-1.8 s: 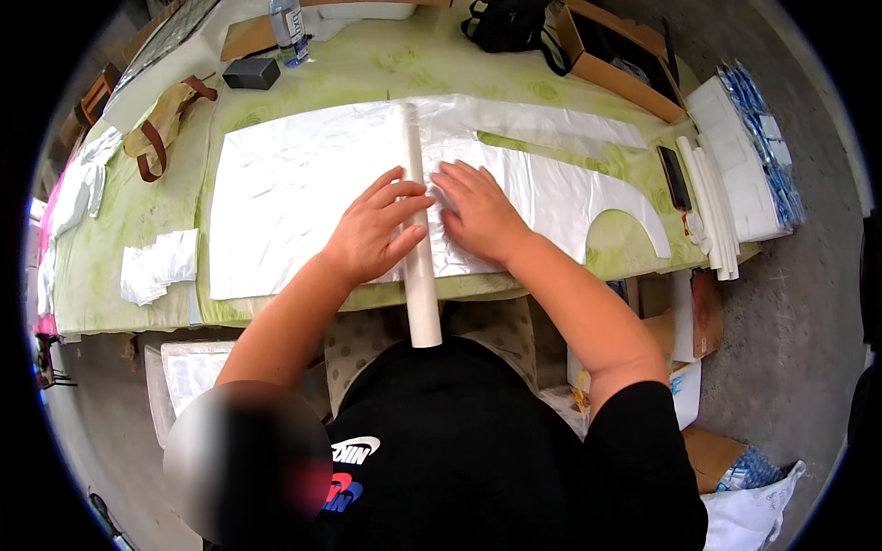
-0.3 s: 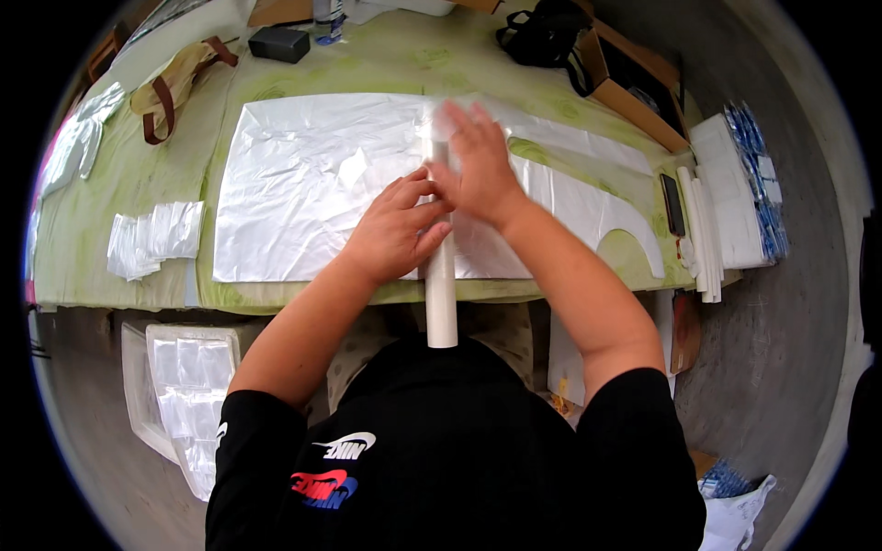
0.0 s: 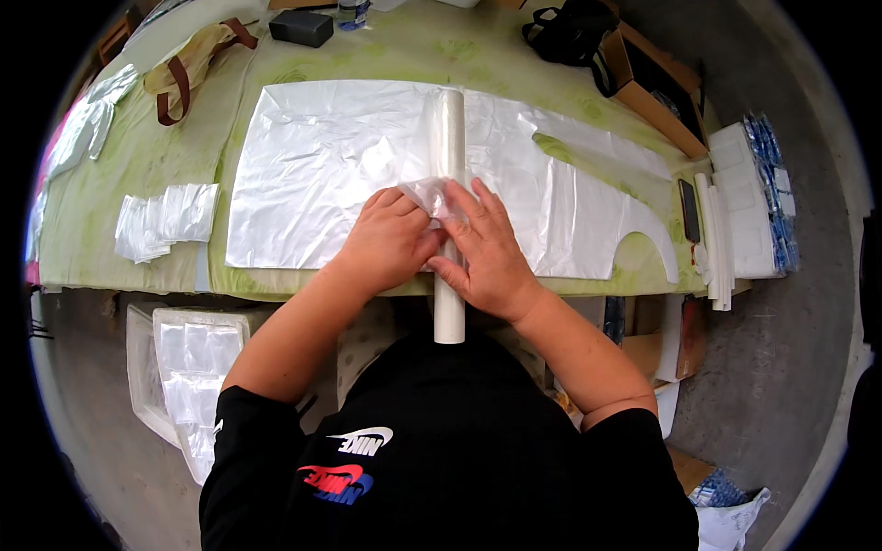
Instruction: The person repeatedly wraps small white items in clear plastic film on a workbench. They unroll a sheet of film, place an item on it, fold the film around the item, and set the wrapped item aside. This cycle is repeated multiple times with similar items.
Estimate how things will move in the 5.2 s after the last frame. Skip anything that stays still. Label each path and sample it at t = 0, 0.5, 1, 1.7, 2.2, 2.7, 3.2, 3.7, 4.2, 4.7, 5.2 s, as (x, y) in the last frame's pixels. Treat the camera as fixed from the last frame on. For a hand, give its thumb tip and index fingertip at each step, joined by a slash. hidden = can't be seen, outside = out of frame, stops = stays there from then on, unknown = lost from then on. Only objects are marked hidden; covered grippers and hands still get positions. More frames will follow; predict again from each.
white rolling tube: (451, 214) (431, 216) (388, 211) (348, 202) (270, 192) (214, 207) (409, 241) (421, 218) (440, 218) (477, 242) (470, 191)
thin white plastic apron: (407, 172) (403, 175) (385, 180) (354, 173) (281, 167) (222, 172) (409, 211) (412, 170) (432, 159) (375, 101) (394, 229)
left hand: (435, 234)/(437, 214) (451, 211)/(464, 192) (350, 208)/(351, 182) (344, 215)/(358, 185) (255, 215)/(251, 172) (236, 203)/(211, 179) (407, 224)/(404, 205) (438, 242)/(409, 184) (453, 182)/(420, 128) (363, 67)/(360, 65) (410, 191)/(412, 173)
right hand: (434, 261)/(439, 211) (402, 259)/(396, 214) (378, 312)/(373, 273) (410, 323)/(404, 305) (464, 320)/(462, 310) (471, 320)/(469, 311) (422, 337)/(419, 283) (432, 335)/(446, 252) (447, 322)/(464, 247) (551, 376)/(543, 318) (537, 254)/(524, 206)

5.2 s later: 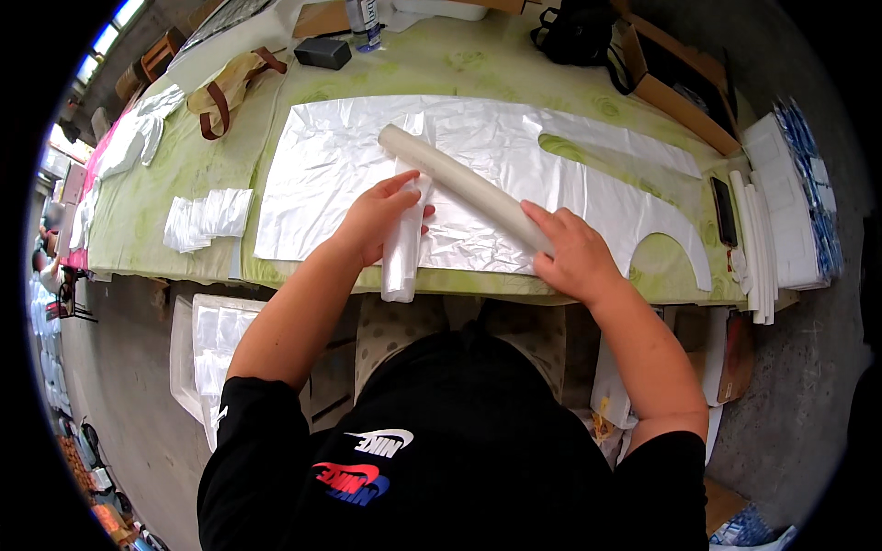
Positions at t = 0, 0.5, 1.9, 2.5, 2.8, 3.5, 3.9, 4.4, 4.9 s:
white rolling tube: (475, 193) (495, 164) (504, 183) stops
thin white plastic apron: (405, 231) (429, 235) (431, 228) (429, 263) (431, 255) (417, 231) (406, 222) (411, 236) (395, 313)
left hand: (418, 195)/(423, 180) (432, 286)/(448, 273) (448, 281)/(432, 217) (407, 293)/(423, 249) (409, 273)/(416, 249) (405, 244)/(390, 233) (401, 239)/(384, 202) (416, 256)/(402, 207) (382, 292)/(401, 285)
right hand: (545, 254)/(530, 205) (529, 251)/(511, 202) (443, 244)/(456, 230) (469, 295)/(458, 259) (457, 266)/(449, 249) (440, 234)/(448, 233) (434, 230)/(446, 230) (428, 220)/(415, 197) (425, 324)/(417, 281)

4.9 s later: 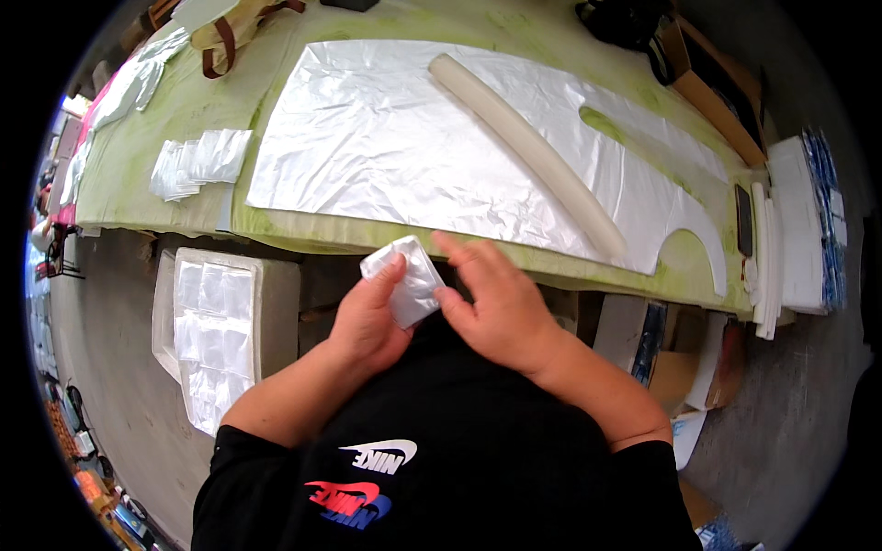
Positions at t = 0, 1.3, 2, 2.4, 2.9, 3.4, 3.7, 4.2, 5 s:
thin white plastic apron: (405, 280) (494, 264) (491, 276) (501, 267) (502, 270) (497, 256) (490, 251) (447, 223) (235, 165)
left hand: (393, 254)/(415, 248) (419, 185)/(515, 215) (462, 221)/(498, 213) (481, 264)/(511, 265) (487, 291)/(505, 285) (477, 255)/(495, 250) (471, 259)/(472, 211) (436, 230)/(437, 194) (249, 164)/(256, 140)
right hand: (442, 295)/(438, 244) (518, 246)/(530, 219) (503, 294)/(513, 288) (515, 260)/(521, 242) (519, 253)/(524, 235) (523, 231)/(537, 206) (515, 230)/(528, 205) (470, 249)/(488, 214) (473, 270)/(474, 255)

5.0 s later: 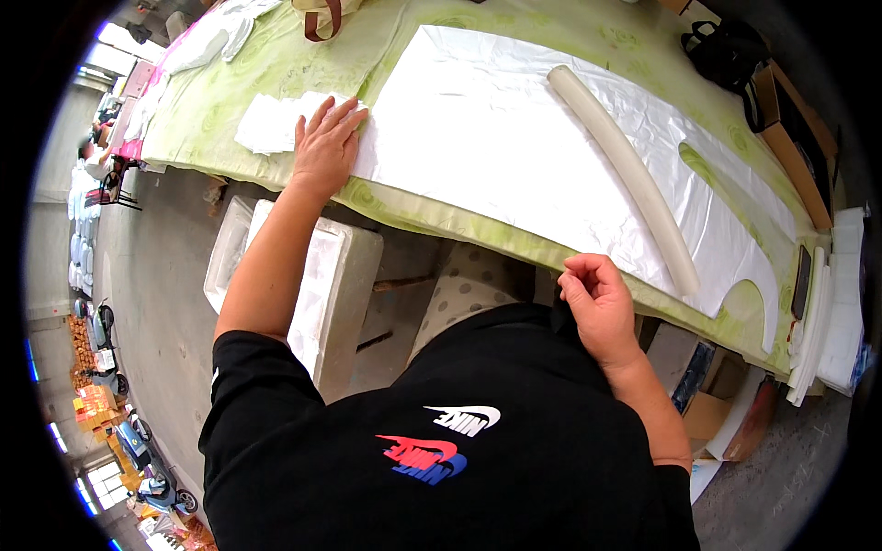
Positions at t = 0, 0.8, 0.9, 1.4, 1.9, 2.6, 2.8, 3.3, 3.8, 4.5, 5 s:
white rolling tube: (631, 168) (653, 200) (653, 203) (645, 222) stops
thin white plastic apron: (565, 145) (565, 145) (565, 145) (565, 145) (574, 169) (573, 170) (579, 172) (579, 171) (572, 171) (570, 159) (553, 157)
left hand: (348, 132)/(358, 110) (609, 229)/(636, 190) (649, 252)/(671, 216) (672, 258)/(693, 241) (695, 267)/(687, 257) (698, 254)/(690, 247) (698, 256)/(690, 245) (701, 257)/(700, 235) (752, 236)/(742, 216) (508, 94)/(510, 72) (611, 219)/(627, 181)
right hand: (562, 280)/(565, 266) (645, 291)/(675, 263) (638, 296)/(670, 270) (659, 310)/(673, 287) (672, 340)/(681, 324) (695, 316)/(704, 301) (689, 302)/(691, 290) (742, 253)/(772, 239) (720, 253)/(743, 226) (753, 282)/(767, 275) (624, 295)/(632, 276)

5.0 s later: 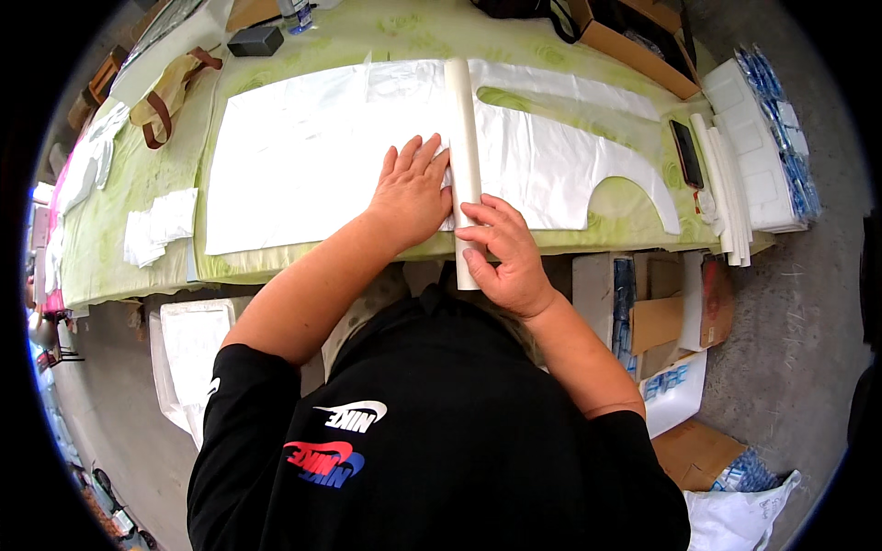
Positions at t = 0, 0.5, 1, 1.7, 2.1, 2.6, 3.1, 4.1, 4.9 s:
white rolling tube: (466, 172) (444, 174) (386, 177) (389, 177) (372, 169) (338, 178) (306, 180) (227, 177) (385, 175)
thin white plastic apron: (393, 158) (397, 149) (367, 149) (357, 145) (339, 141) (328, 151) (306, 151) (229, 143) (342, 89)
left hand: (441, 190)/(443, 149) (454, 162)/(462, 139) (381, 198)/(375, 157) (382, 203)/(392, 170) (366, 196)/(374, 159) (324, 189)/(319, 169) (317, 202)/(317, 180) (232, 165)/(225, 151) (359, 90)/(317, 71)
right hand: (471, 251)/(465, 231) (485, 227)/(484, 205) (433, 134)/(445, 101) (438, 104)/(454, 74) (365, 231)/(351, 214) (328, 259)/(318, 244) (328, 281)/(318, 277) (413, 287)/(406, 272) (433, 299)/(425, 242)

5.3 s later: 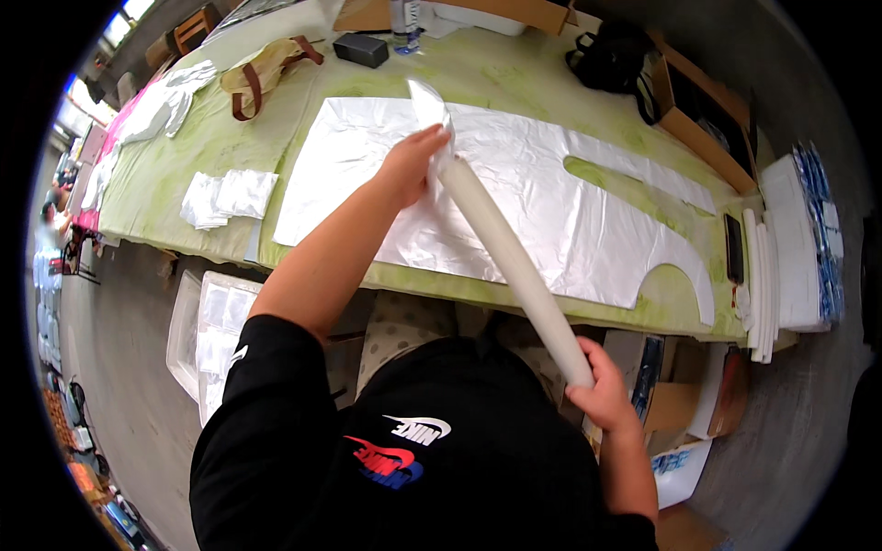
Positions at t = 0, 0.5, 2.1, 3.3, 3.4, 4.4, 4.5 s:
white rolling tube: (517, 269) (504, 204) (549, 194) stops
thin white plastic apron: (434, 145) (439, 247) (474, 238) (486, 256) (486, 250) stops
left hand: (443, 137)/(438, 127) (438, 270)/(445, 260) (461, 274)/(456, 218) (469, 262)/(459, 259) (471, 260)/(459, 258) (480, 279)/(484, 237) (465, 314)/(470, 283)
right hand: (568, 382)/(571, 338) (559, 273)/(572, 243) (483, 249)/(500, 225) (508, 268)/(512, 259) (508, 266)/(513, 259) (510, 249)/(511, 214) (509, 251)/(510, 216)

